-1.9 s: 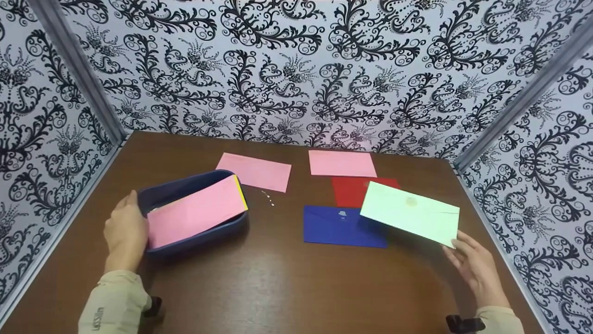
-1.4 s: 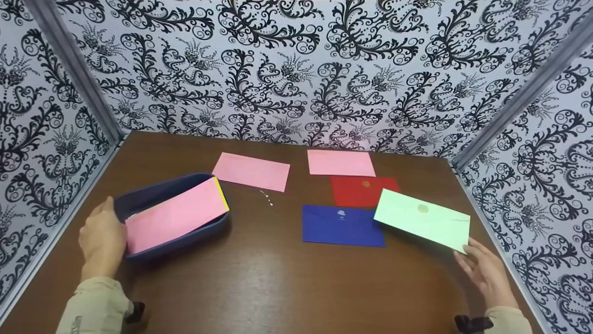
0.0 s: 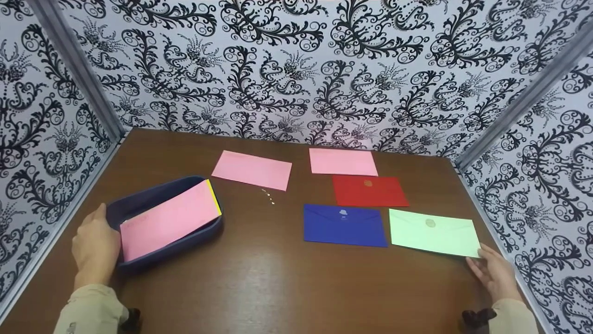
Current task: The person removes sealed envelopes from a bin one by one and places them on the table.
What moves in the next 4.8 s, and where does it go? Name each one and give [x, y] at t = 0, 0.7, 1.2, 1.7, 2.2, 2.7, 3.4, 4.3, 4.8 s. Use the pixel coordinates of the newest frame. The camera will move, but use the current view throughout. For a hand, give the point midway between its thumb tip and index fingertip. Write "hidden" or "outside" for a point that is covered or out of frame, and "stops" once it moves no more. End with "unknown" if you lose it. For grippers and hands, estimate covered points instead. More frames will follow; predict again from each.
right hand: [478, 249] [481, 249] [481, 249] [478, 244] [463, 236] [443, 225] [412, 213] [372, 209] [348, 203]

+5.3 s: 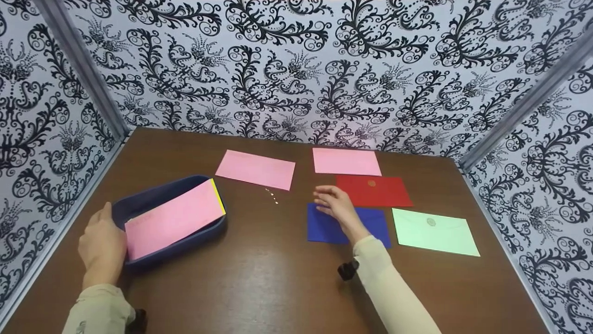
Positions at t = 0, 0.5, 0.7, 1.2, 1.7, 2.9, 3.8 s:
pink envelope: [256, 170] [256, 170] [256, 170] [256, 169] [259, 168] [275, 160] [275, 160]
right hand: [320, 195] [296, 191] [287, 191] [278, 196] [280, 198] [294, 182] [264, 185]

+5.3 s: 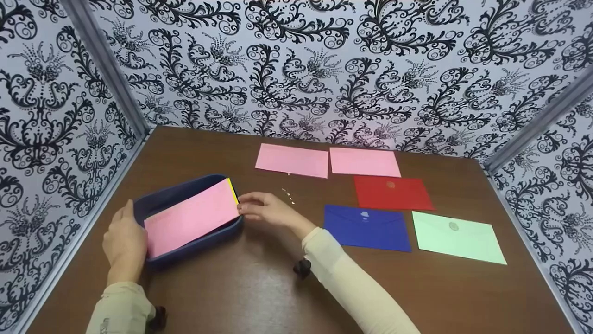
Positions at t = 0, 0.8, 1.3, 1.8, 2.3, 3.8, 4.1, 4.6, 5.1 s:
pink envelope: [192, 218] [189, 218] [188, 215] [198, 200] [218, 188] [285, 182] [286, 185] [286, 189] [284, 192]
right hand: [241, 207] [232, 208] [232, 208] [247, 201] [267, 194] [323, 199] stops

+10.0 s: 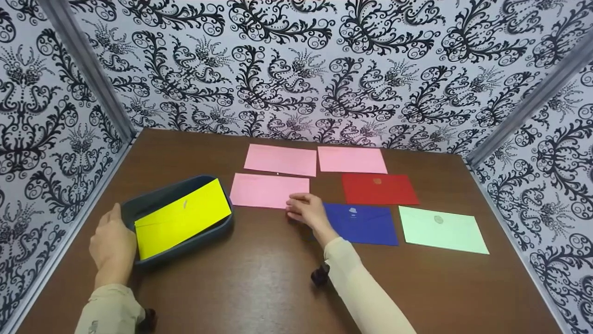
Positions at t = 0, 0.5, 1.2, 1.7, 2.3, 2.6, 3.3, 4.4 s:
yellow envelope: [182, 219] [182, 219] [182, 219] [182, 219] [178, 219] [179, 219] [178, 217] [195, 203]
right hand: [292, 201] [270, 199] [240, 204] [237, 205] [236, 204] [228, 205] [222, 210] [241, 201]

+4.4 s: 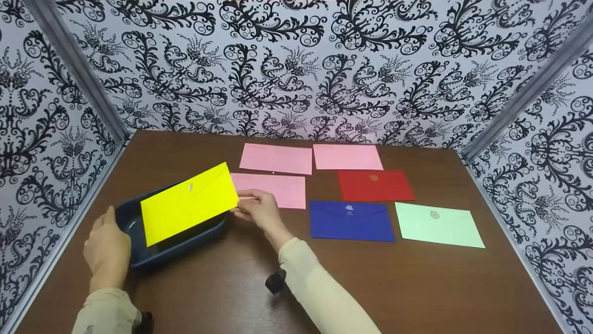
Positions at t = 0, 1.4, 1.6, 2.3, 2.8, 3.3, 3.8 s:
dark blue bin: [170, 223] [170, 223] [170, 223] [165, 224] [160, 223] stops
yellow envelope: [190, 204] [244, 206] [254, 211] [275, 219] [271, 229] [265, 231] [261, 233]
left hand: [112, 222] [112, 221] [113, 221] [107, 223] [102, 225] stops
right hand: [237, 201] [297, 211] [306, 218] [325, 230] [319, 236] [311, 240] [308, 244]

